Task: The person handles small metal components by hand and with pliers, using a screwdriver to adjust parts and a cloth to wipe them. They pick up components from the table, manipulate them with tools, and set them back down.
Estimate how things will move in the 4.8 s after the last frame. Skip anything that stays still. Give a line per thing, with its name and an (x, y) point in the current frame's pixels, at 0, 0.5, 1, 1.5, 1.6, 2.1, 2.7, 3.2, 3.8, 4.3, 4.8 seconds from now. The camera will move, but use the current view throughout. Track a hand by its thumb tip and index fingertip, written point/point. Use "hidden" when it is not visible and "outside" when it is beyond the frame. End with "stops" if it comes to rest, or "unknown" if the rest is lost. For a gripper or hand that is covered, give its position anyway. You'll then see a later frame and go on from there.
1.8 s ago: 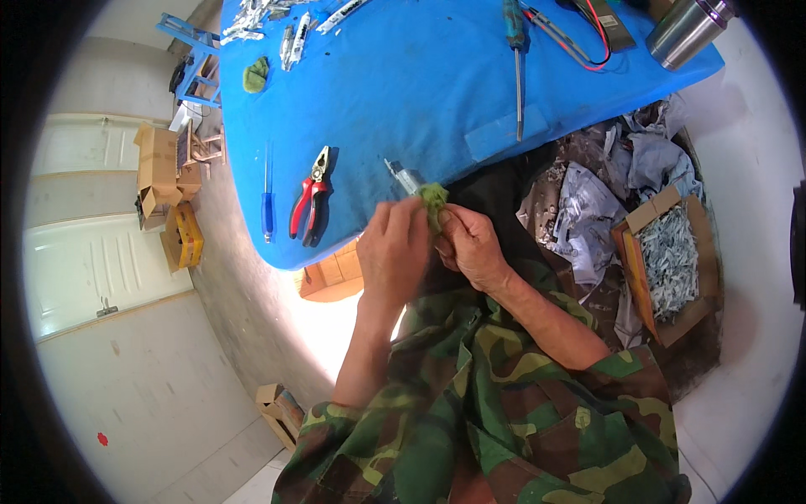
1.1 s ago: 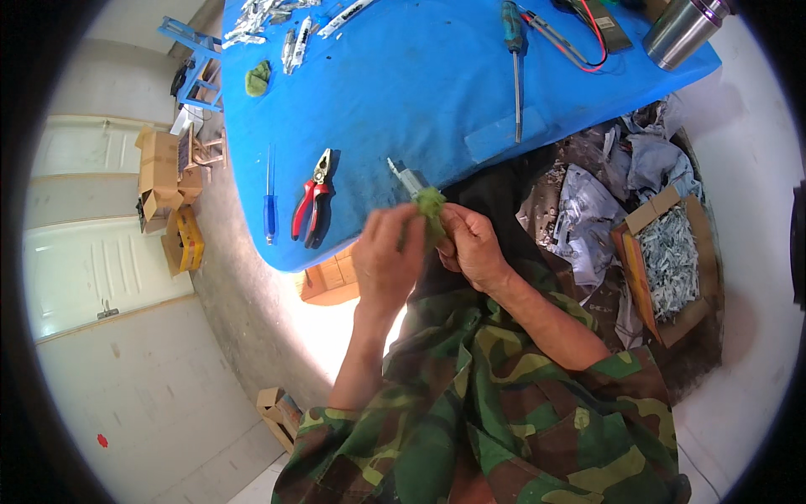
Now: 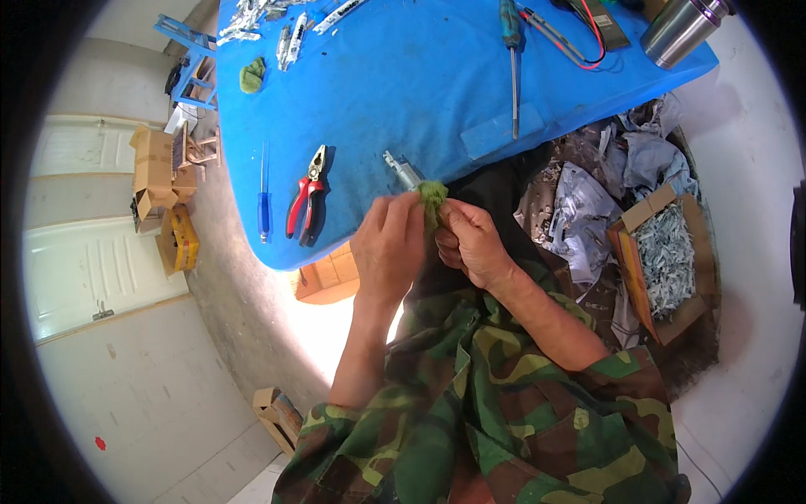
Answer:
slim silver metal component: (413, 183) (423, 196) (415, 169) (422, 198) (422, 198) (416, 194) (423, 213) (421, 213) (422, 210) (411, 195) (402, 196)
green wiping cloth: (431, 202) (393, 194) (428, 188) (362, 215) (365, 221) (431, 220) (438, 230) (437, 229) (438, 229) (424, 217) (424, 215)
left hand: (417, 207)/(416, 199) (379, 183)/(376, 175) (408, 191)/(408, 181) (339, 204)/(339, 194) (340, 210)/(339, 201) (413, 227)/(409, 213) (422, 249)/(420, 232) (419, 248)/(416, 233) (421, 246)/(418, 230) (406, 230)/(402, 216) (407, 224)/(404, 210)
right hand: (444, 204)/(435, 218) (445, 203)/(446, 219) (441, 203)/(438, 216) (435, 219)/(424, 200) (434, 222)/(425, 201) (431, 221)/(428, 203) (435, 236)/(429, 210) (432, 233)/(427, 211) (434, 233)/(428, 209) (425, 230)/(425, 211) (434, 222)/(426, 212)

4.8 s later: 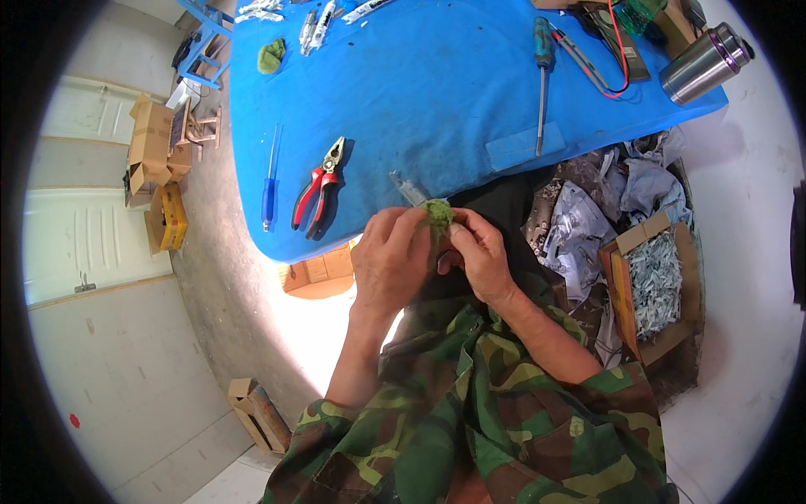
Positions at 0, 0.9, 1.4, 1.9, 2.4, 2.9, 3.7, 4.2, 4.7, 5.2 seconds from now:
slim silver metal component: (417, 198) (424, 209) (415, 198) (422, 209) (419, 212) (424, 198) (441, 190) stops
green wiping cloth: (437, 219) (420, 202) (429, 220) (408, 195) (396, 188) (297, 137) (301, 133) stops
left hand: (421, 227)/(421, 213) (403, 205)/(405, 197) (415, 225)/(417, 214) (399, 200)/(400, 191) (380, 186)/(381, 177) (281, 147)/(267, 130) (329, 206)/(304, 185) (329, 204)/(305, 183) (385, 231)/(371, 212) (438, 229)/(434, 212)
right hand: (447, 228)/(439, 217) (439, 226)/(430, 220) (438, 228)/(430, 221) (435, 231)/(430, 221) (436, 237)/(429, 221) (448, 226)/(434, 215) (463, 217)/(441, 215) (463, 218)/(440, 214) (460, 218)/(442, 213) (450, 220)/(435, 222)

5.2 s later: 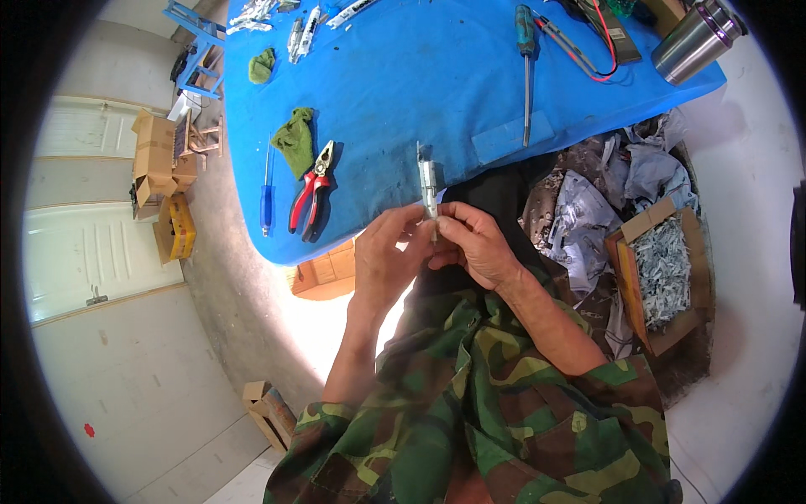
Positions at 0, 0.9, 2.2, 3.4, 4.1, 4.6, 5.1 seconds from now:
small blue screwdriver: (267, 189) (267, 189) (379, 264) hidden (274, 154) stops
long teal-handled screwdriver: (526, 68) (526, 68) (526, 68) (526, 68) (526, 68) (504, 85) (372, 222)
left hand: (430, 226)/(424, 209) (425, 228)/(422, 206) (372, 284)/(367, 269) (313, 125)/(302, 114) (496, 46)/(520, 35) (456, 70)/(476, 55) (352, 259)/(345, 232)
right hand: (441, 216)/(427, 219) (433, 216)/(426, 216) (430, 223)/(421, 217) (448, 216)/(423, 212) (454, 217)/(425, 205) (464, 209)/(435, 202) (466, 210)/(437, 203)

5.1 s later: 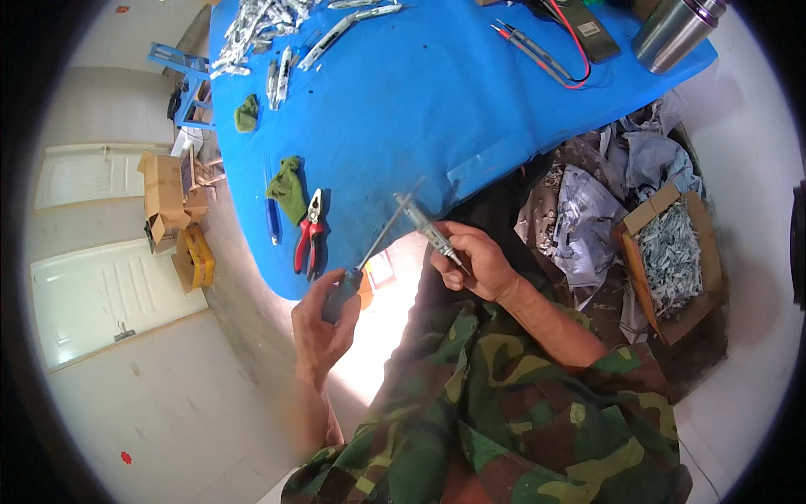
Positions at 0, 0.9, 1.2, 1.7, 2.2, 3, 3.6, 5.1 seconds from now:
slim silver metal component: (428, 231) (424, 216) (421, 219) (420, 219) stops
long teal-handled screwdriver: (365, 261) (355, 277) (347, 281) (346, 282) (349, 286) (349, 286) (344, 278) (345, 288)
left hand: (351, 297)/(342, 274) (336, 309)/(327, 290) (330, 312)/(320, 296) (329, 314)/(320, 296) (336, 315)/(332, 290) (330, 318)/(332, 296) (322, 317)/(319, 287) (325, 323)/(325, 294)
right hand: (451, 239)/(424, 235) (428, 230)/(434, 240) (425, 231)/(432, 246) (422, 232)/(433, 245) (422, 233)/(438, 243) (423, 236)/(442, 240) (421, 234)/(440, 237) (415, 236)/(432, 243)

